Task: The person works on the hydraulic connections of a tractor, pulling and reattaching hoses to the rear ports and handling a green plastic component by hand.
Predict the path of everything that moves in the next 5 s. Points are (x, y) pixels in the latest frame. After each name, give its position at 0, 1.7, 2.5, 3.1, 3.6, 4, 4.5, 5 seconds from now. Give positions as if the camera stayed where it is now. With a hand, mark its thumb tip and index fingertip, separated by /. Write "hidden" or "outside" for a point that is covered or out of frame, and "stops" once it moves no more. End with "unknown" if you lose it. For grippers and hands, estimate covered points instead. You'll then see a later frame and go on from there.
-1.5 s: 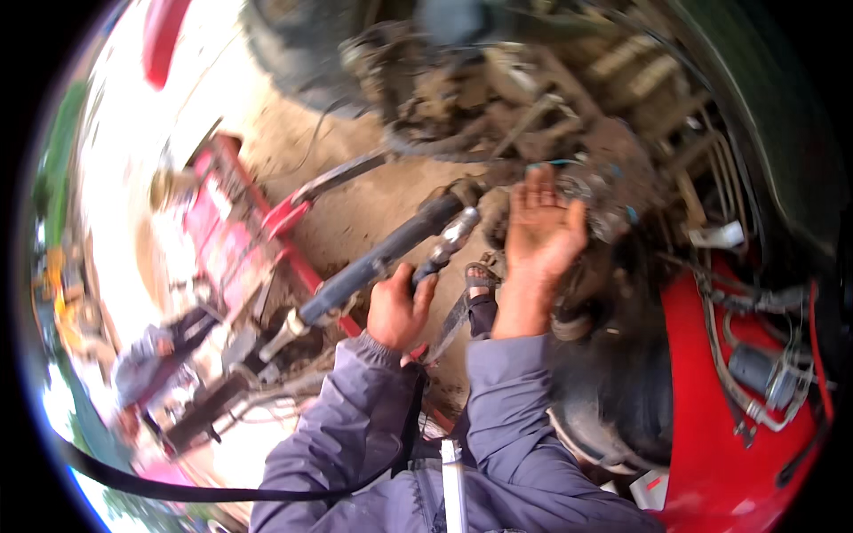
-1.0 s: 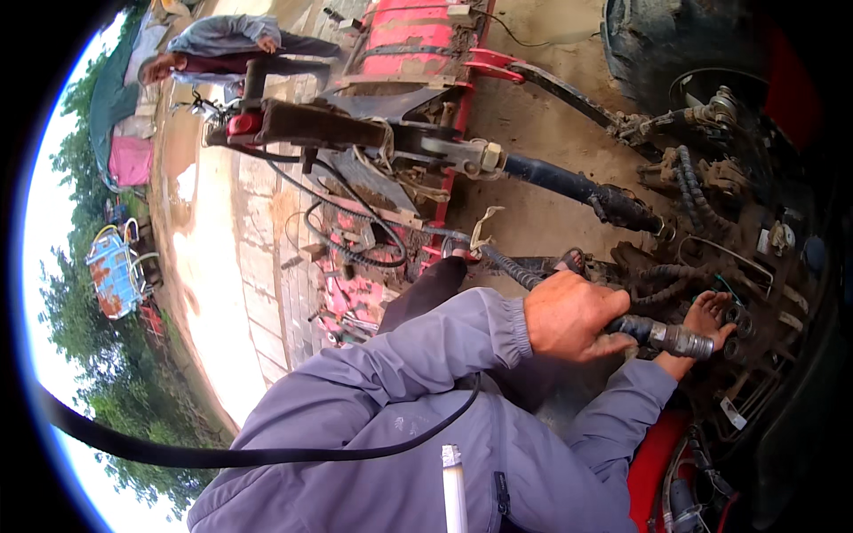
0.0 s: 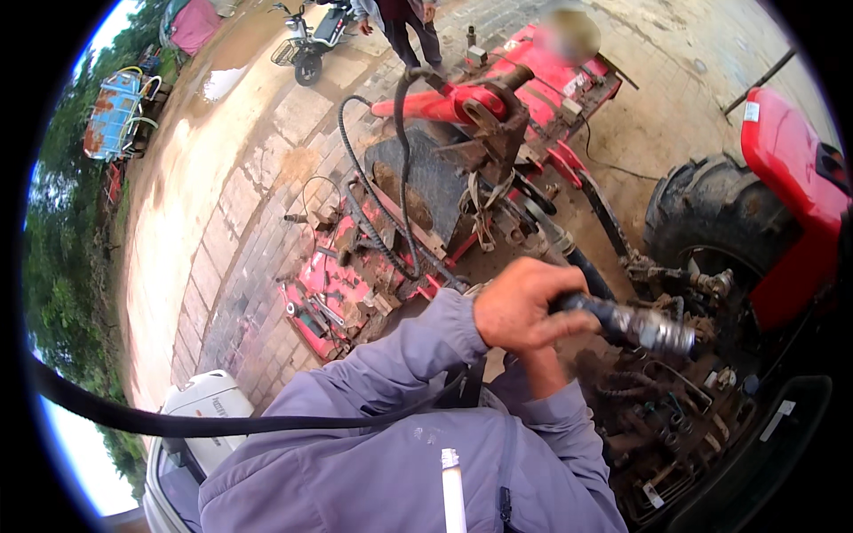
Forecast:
black hydraulic hose with metal coupler: (593, 312) (308, 178) (341, 178) (346, 178) (388, 214) (388, 214) hidden hidden
left hand: (591, 330)/(579, 302) (257, 139)/(270, 142) (308, 130)/(314, 134) (312, 136)/(312, 137) (352, 100)/(355, 95) (503, 93)/(504, 75) (538, 282)/(544, 275) (552, 332)/(559, 328)
right hand: (464, 303)/(468, 289) (524, 83)/(535, 75) (531, 92)/(531, 88) (524, 92)/(524, 86) (497, 80)/(508, 84) (560, 215)/(565, 218) (639, 405)/(639, 406) (651, 407)/(648, 404)

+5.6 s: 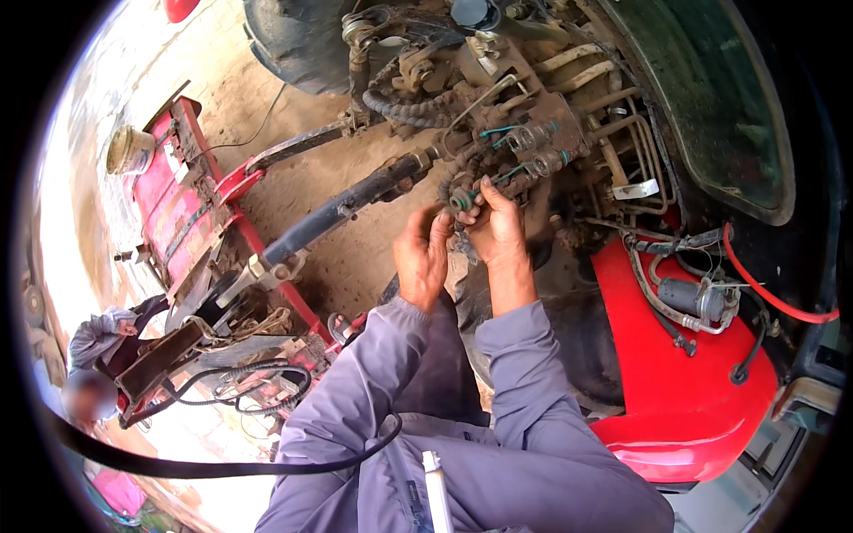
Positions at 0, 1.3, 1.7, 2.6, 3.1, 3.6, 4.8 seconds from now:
green tethered dust cap: (464, 200) (474, 211) (479, 208) (516, 206) (507, 187) (517, 182) (521, 177)
left hand: (458, 219)/(445, 204) (462, 222)/(464, 208) (480, 222)/(474, 200) (503, 195)/(498, 198) (496, 183)/(492, 189) (503, 182)/(500, 183) (471, 148)/(471, 142)
right hand: (487, 180)/(480, 193) (490, 202)/(479, 198) (499, 206)/(500, 208) (522, 210)/(505, 205) (506, 179)/(497, 188) (518, 181)/(509, 181) (496, 223)/(494, 218)

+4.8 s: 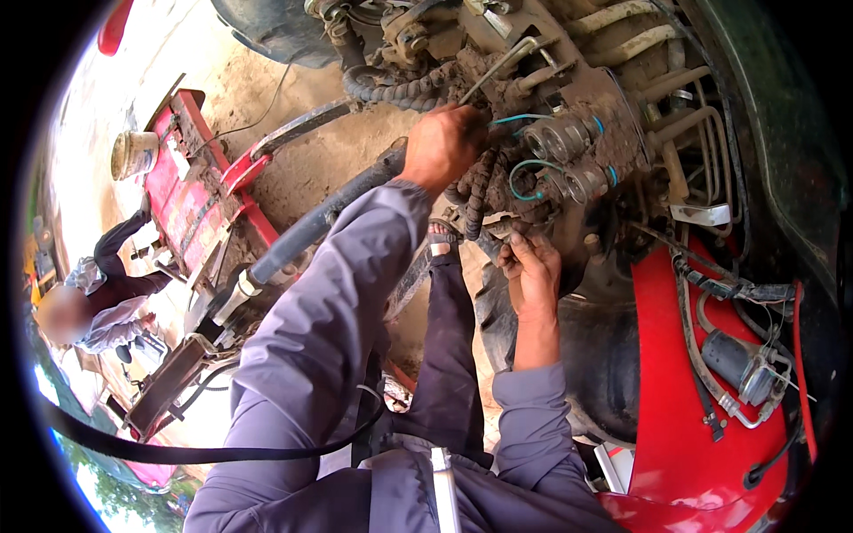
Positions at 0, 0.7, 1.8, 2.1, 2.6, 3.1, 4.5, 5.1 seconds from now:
green tethered dust cap: (477, 128) (482, 196) (477, 195) (480, 189) (490, 144) (518, 143) (525, 150) (525, 150)
left hand: (482, 135)/(482, 127) (477, 177)/(477, 181) (480, 186)/(478, 188) (489, 191)/(488, 180) (492, 143)/(487, 131) (511, 151)/(502, 145) (505, 152)/(502, 127) (485, 161)/(482, 156)
right hand: (514, 235)/(513, 227) (489, 213)/(497, 205) (487, 224)/(492, 213) (503, 209)/(495, 203) (494, 214)/(508, 199) (496, 201)/(507, 190) (514, 241)/(534, 208) (503, 254)/(508, 242)

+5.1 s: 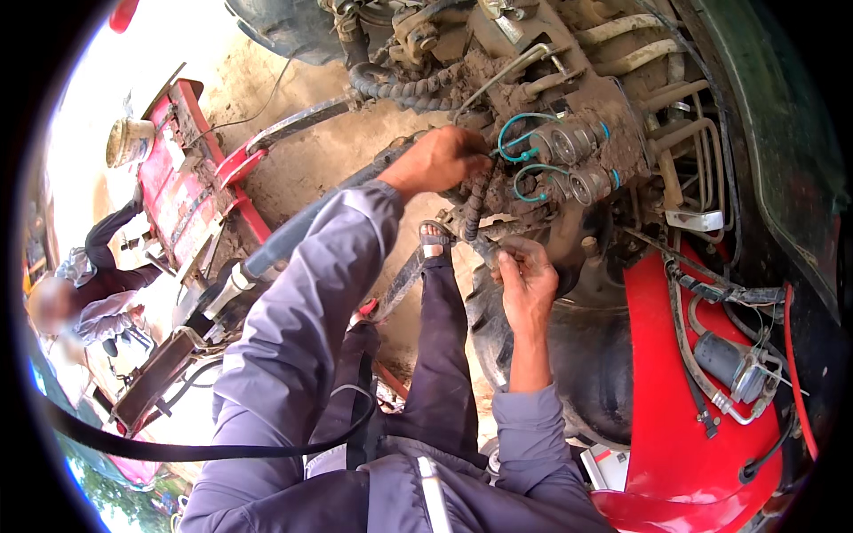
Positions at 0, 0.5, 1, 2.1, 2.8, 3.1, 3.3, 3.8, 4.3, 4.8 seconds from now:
green tethered dust cap: (482, 160) (452, 189) (472, 200) (480, 197) (488, 200) (497, 183) (482, 178) (469, 173) (483, 182) (476, 187)
left hand: (488, 163)/(485, 158) (480, 158)/(482, 156) (489, 158)/(487, 159) (489, 153)/(489, 157) (464, 212)/(483, 186) (473, 194)/(471, 174) (461, 196)/(454, 176) (462, 193)/(456, 163) (465, 199)/(467, 167) (452, 187)/(463, 172)
right hand: (502, 254)/(507, 243) (455, 210)/(485, 187) (469, 218)/(489, 192) (471, 217)/(500, 189) (485, 217)/(498, 175) (487, 206)/(498, 172) (477, 201)/(490, 169) (480, 209)/(484, 173) stops

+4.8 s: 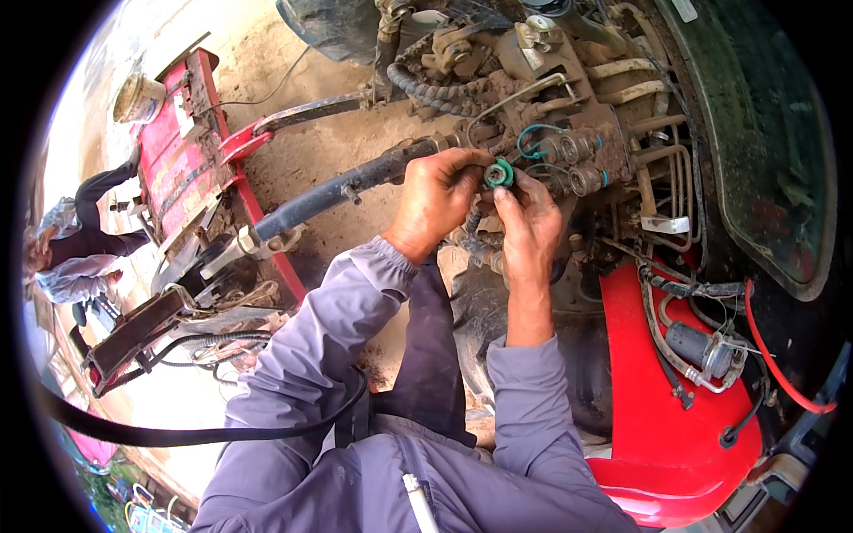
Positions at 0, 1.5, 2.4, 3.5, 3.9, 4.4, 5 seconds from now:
green tethered dust cap: (497, 175) (502, 179) (463, 169) (460, 178) (474, 169) (473, 181) (484, 170)
left hand: (478, 172)/(487, 162) (486, 189)/(492, 161) (454, 166)/(455, 164) (436, 166)/(444, 165) (448, 165)/(446, 161) (447, 159)/(449, 148) (437, 157)/(437, 153)
right hand: (499, 193)/(506, 169) (512, 195)/(512, 183) (469, 192)/(473, 179) (477, 165)/(474, 164) (489, 160)/(480, 157) (491, 170)/(487, 165) (496, 163)/(487, 157)

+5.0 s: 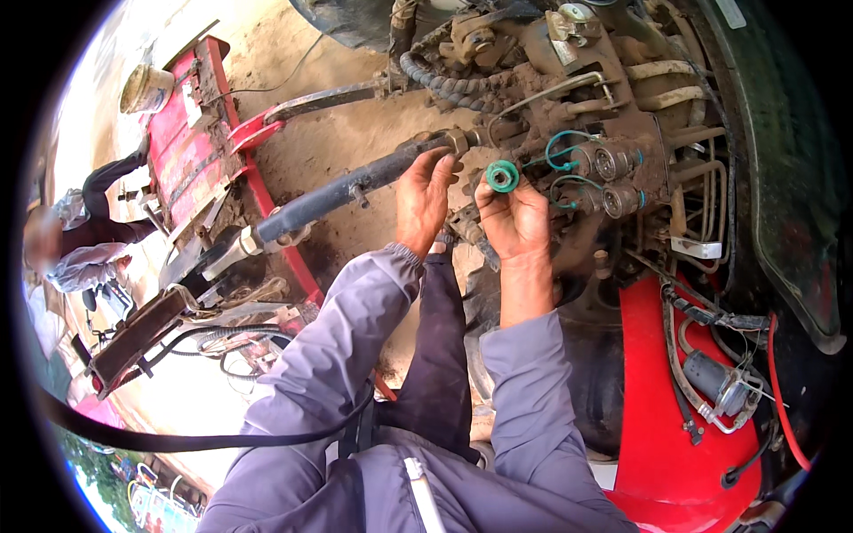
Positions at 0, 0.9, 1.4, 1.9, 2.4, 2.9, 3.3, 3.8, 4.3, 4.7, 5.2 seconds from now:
green tethered dust cap: (503, 176) (474, 164) (506, 162) (509, 152) (508, 152) (486, 154) (496, 162) (486, 167) (504, 165) (496, 168) (487, 177)
left hand: (450, 159)/(450, 153) (427, 157)/(439, 156) (396, 227)/(408, 226) (400, 243)/(413, 243) (407, 244)/(419, 244) (423, 206)/(432, 204) (473, 174)/(468, 158) (479, 186)/(472, 171) (463, 193)/(453, 203) (472, 177)/(460, 166) (466, 174)/(473, 164)
right hand: (516, 168)/(506, 161) (490, 157)/(492, 156) (510, 154)/(519, 156) (519, 145)/(526, 142) (509, 143)/(517, 144) (506, 145)/(499, 148) (517, 156)/(503, 156) (506, 156)/(497, 154) (517, 159)/(509, 160) (516, 158)/(504, 160) (502, 161)/(498, 165)

